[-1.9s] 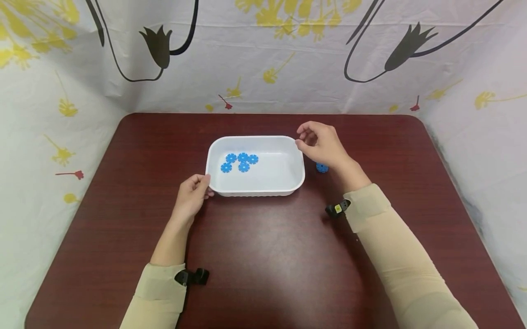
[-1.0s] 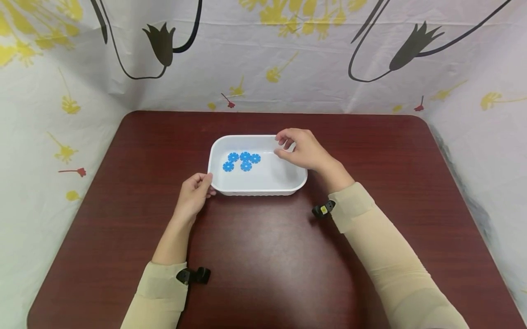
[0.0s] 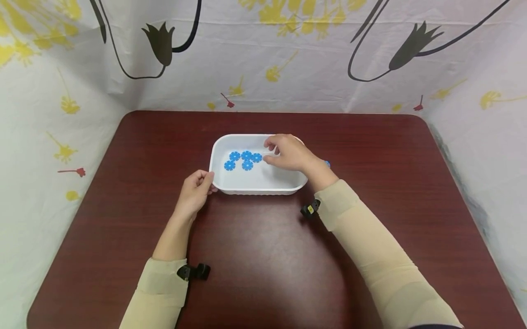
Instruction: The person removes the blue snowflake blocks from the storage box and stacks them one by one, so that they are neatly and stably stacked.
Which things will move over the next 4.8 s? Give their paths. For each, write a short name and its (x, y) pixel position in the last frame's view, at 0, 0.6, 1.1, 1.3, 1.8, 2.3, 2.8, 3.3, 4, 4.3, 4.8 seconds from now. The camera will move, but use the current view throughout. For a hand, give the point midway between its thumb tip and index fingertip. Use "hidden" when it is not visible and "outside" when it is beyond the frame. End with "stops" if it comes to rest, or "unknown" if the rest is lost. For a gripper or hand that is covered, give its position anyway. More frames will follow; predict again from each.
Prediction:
blue snowflake block: (257, 158) (257, 158) (257, 158) (257, 158) (257, 157) (257, 159) (257, 161) (258, 163) (264, 156) (267, 154) (273, 153)
right hand: (269, 153) (265, 155) (262, 156) (262, 156) (262, 160) (262, 163) (263, 164) (264, 165) (269, 159) (272, 156) (278, 156)

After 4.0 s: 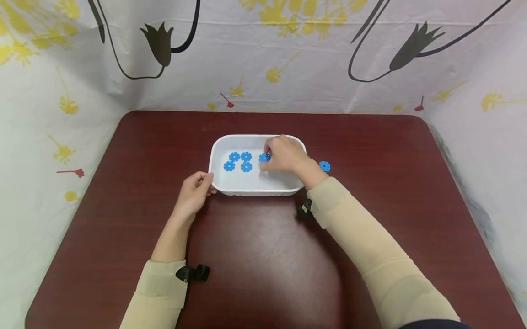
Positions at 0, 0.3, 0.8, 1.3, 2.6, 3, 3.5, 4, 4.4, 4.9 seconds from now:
blue snowflake block: (264, 157) (267, 155) (273, 154) (280, 151) (307, 145) (320, 145) (324, 153) (324, 161) stops
right hand: (269, 160) (272, 157) (278, 157) (286, 154) (313, 147) (326, 147) (330, 155) (330, 162) stops

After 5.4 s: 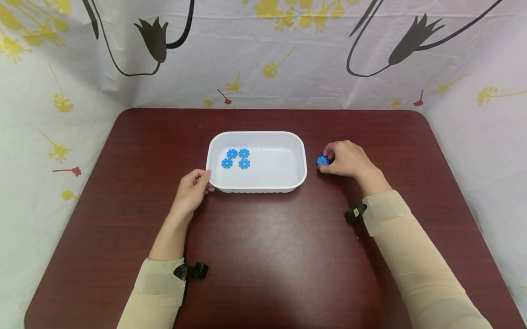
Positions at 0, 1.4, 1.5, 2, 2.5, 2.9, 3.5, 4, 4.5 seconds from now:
right hand: (328, 161) (328, 163) (327, 163) (329, 152) (327, 144) (322, 138) (312, 137) (303, 136) (290, 139)

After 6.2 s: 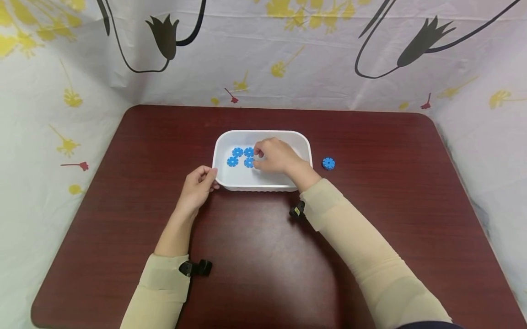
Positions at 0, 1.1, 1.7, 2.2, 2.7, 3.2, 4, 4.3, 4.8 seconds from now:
blue snowflake block: (249, 163) (249, 162) (248, 163) (251, 165) (255, 163) (265, 159) (282, 157) (288, 156) (297, 151)
right hand: (260, 159) (258, 165) (257, 166) (259, 168) (264, 166) (271, 161) (288, 160) (295, 159) (304, 155)

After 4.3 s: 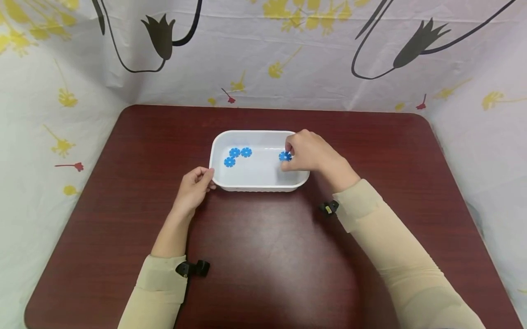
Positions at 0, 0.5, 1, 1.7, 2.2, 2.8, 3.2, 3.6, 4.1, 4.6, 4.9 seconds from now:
blue snowflake block: (285, 156) (294, 152) (306, 149) (320, 150) (325, 156) (326, 160) stops
right hand: (292, 159) (301, 156) (313, 152) (327, 153) (332, 159) stops

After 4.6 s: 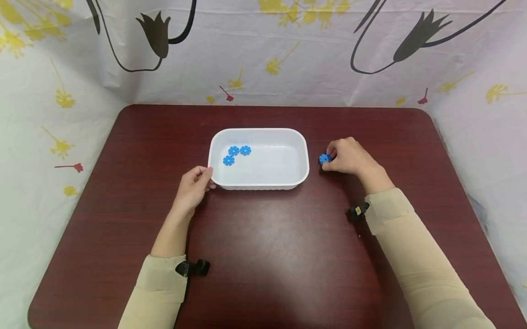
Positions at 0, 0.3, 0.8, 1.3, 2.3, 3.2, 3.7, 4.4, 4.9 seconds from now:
right hand: (331, 160) (331, 160) (331, 159) (331, 160) (331, 160) (331, 161) (330, 162) (328, 146) (322, 138)

